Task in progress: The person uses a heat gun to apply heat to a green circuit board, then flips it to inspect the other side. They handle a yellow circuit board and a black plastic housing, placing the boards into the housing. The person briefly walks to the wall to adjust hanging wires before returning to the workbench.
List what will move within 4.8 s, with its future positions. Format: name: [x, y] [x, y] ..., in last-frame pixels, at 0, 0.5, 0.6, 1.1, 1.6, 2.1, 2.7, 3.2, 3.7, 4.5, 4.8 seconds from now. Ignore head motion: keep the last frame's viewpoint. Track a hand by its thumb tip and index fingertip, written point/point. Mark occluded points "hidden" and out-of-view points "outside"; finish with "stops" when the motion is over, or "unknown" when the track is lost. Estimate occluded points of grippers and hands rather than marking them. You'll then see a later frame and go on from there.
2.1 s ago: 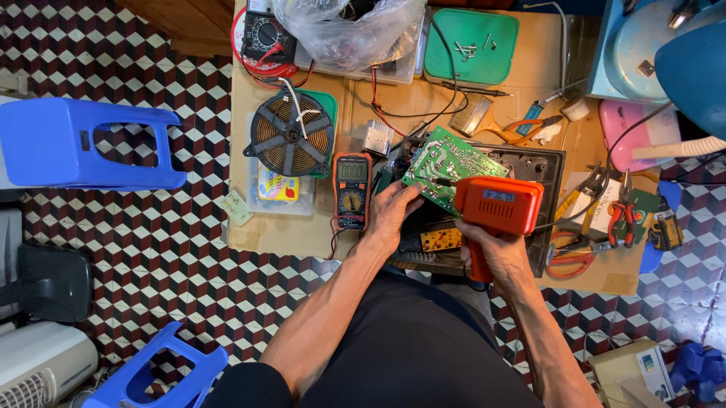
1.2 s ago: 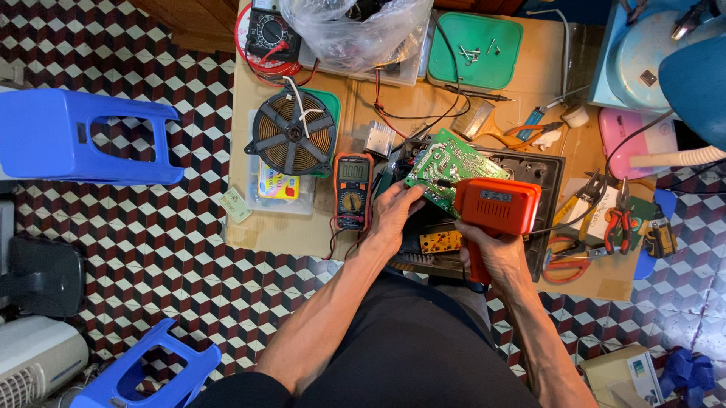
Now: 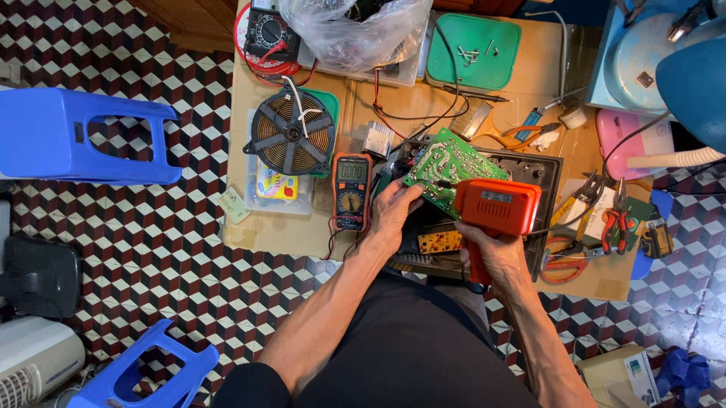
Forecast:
orange soldering gun: [497, 212] [496, 213] [496, 213] [496, 212] [496, 214] [498, 213] [498, 213] [499, 214] [500, 214] [570, 282] [543, 254]
right hand: [461, 226]/[463, 226] [460, 228]/[462, 228] [460, 228]/[463, 227] [461, 228]/[463, 229] [459, 230]/[462, 228] [462, 228]/[464, 229] [462, 228]/[464, 228] [463, 229]/[465, 227] [463, 231]/[466, 229] [553, 285]/[578, 278] [540, 270]/[567, 268]

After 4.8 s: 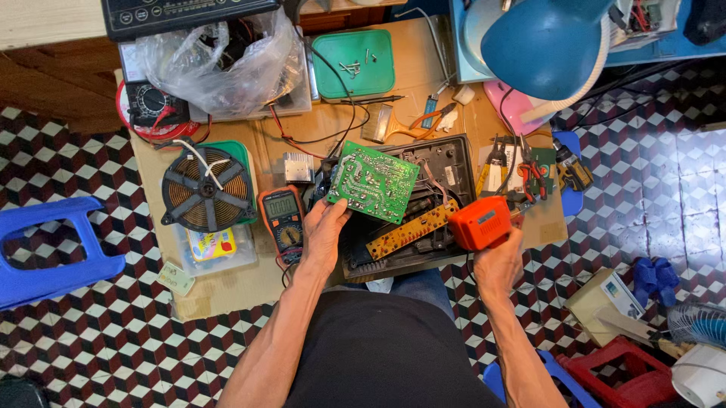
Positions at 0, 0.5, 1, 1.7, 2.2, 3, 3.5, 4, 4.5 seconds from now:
orange soldering gun: [482, 224] [461, 197] [469, 195] [520, 184] stops
green and yellow circuit board: [373, 182] [378, 182] [399, 183] [488, 150] [495, 136] [492, 142] [491, 135] [483, 138] [481, 137]
left hand: [342, 201]/[345, 193] [345, 201]/[350, 196] [360, 200]/[366, 188] [464, 147]/[458, 142] [481, 126]/[460, 111] [471, 127]/[449, 112] [474, 125]/[452, 108] [468, 123]/[446, 106] [469, 121]/[449, 105]
right hand: [484, 240]/[507, 231] [466, 218]/[487, 199] [470, 207]/[496, 182] [488, 185]/[497, 135] [518, 137]/[479, 144] [516, 121]/[479, 143] [511, 121]/[478, 145] [504, 126]/[475, 156] [498, 130]/[473, 154]

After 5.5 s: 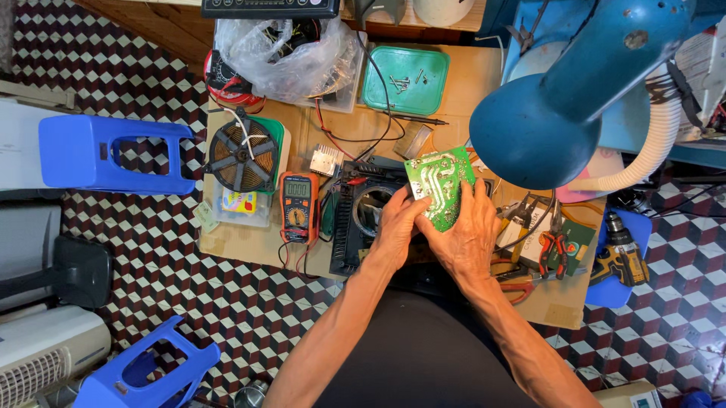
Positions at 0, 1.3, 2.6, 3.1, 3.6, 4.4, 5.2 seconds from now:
orange soldering gun: hidden [531, 287] outside outside outside outside [558, 289]
green and yellow circuit board: [442, 187] [420, 183] [489, 197] [488, 192] [482, 201] [483, 228] [483, 228]
left hand: [427, 200]/[425, 183] [393, 184]/[400, 172] [467, 178]/[474, 165] [463, 173]/[474, 162] [455, 181]/[468, 171] [454, 212]/[467, 203] [451, 216]/[461, 199]
right hand: [418, 218]/[466, 180] [507, 299]/[529, 281] outside outside outside outside [506, 291]/[510, 281]

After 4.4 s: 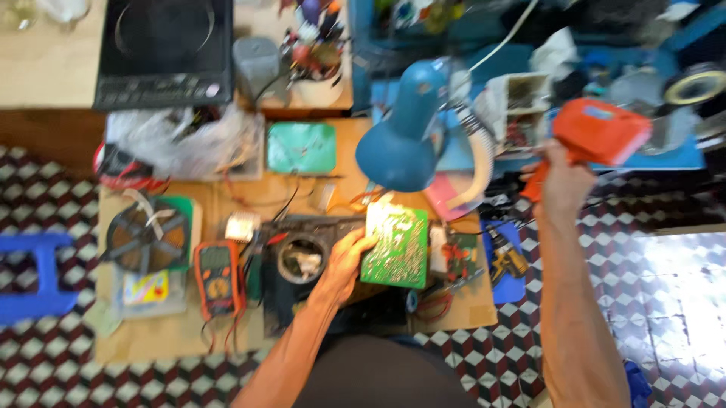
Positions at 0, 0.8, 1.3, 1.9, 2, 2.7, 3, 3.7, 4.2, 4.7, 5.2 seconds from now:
orange soldering gun: [596, 135] [455, 269] [452, 267] [450, 268] [450, 269] [450, 269] [451, 270] [448, 269] stops
right hand: [551, 140]/[550, 139] [424, 284]/[425, 277] [421, 284]/[423, 275] [418, 285]/[421, 278] [419, 285]/[421, 278] [418, 286]/[421, 280] [419, 286]/[421, 279] [417, 287]/[420, 279] [416, 287]/[420, 277] [413, 286]/[416, 273] [412, 285]/[415, 273]

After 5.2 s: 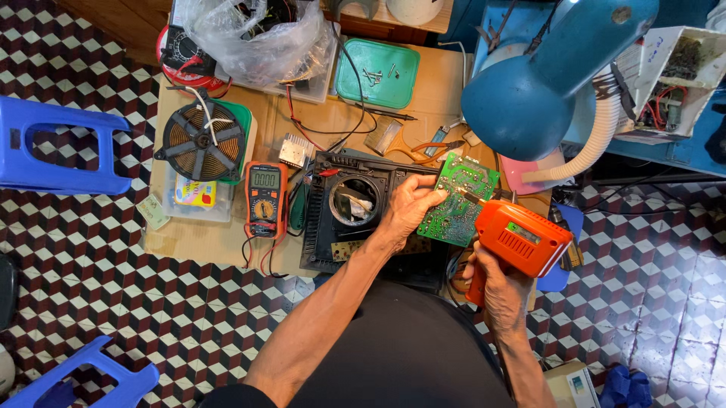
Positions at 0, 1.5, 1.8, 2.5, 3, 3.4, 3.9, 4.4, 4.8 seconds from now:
orange soldering gun: [521, 241] [523, 236] [532, 232] [529, 231] [525, 231] [526, 235] [582, 283] [543, 252] [535, 246]
green and yellow circuit board: [458, 199] [457, 203] [456, 205] [452, 203] [450, 203] [451, 206] [440, 208] [412, 200] [423, 210]
left hand: [443, 194]/[440, 182] [434, 192]/[435, 184] [435, 196]/[434, 184] [436, 201]/[433, 187] [435, 201]/[433, 187] [434, 202]/[432, 188] [419, 199]/[419, 190] [389, 203]/[388, 190] [397, 215]/[395, 200]
right hand: [478, 247]/[484, 235] [481, 242]/[483, 234] [490, 238]/[492, 226] [485, 238]/[488, 230] [482, 239]/[484, 231] [484, 242]/[487, 232] [545, 281]/[583, 272] [539, 271]/[568, 263] [536, 266]/[568, 250]

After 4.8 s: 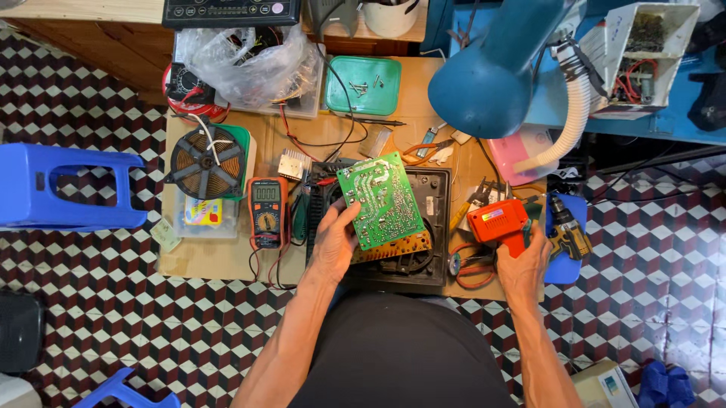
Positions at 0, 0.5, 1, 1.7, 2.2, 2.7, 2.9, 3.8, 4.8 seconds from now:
orange soldering gun: [499, 223] [448, 231] stops
green and yellow circuit board: [381, 201] [379, 214] [351, 214] [335, 201] [430, 245] [429, 241] [428, 234] stops
left hand: [355, 207]/[356, 195] [355, 216]/[356, 203] [332, 225]/[343, 214] [328, 212]/[329, 200] [397, 286]/[404, 255] [380, 231]/[387, 211] [379, 231]/[381, 221] [381, 231]/[381, 229] [388, 218]/[394, 207]
right hand: [505, 243]/[533, 224] [407, 235]/[426, 213] [382, 212]/[384, 202] [375, 235]/[384, 224] [454, 260]/[459, 246] [448, 261]/[449, 242] [449, 256]/[449, 236] [456, 255]/[451, 233] [447, 253]/[446, 233]

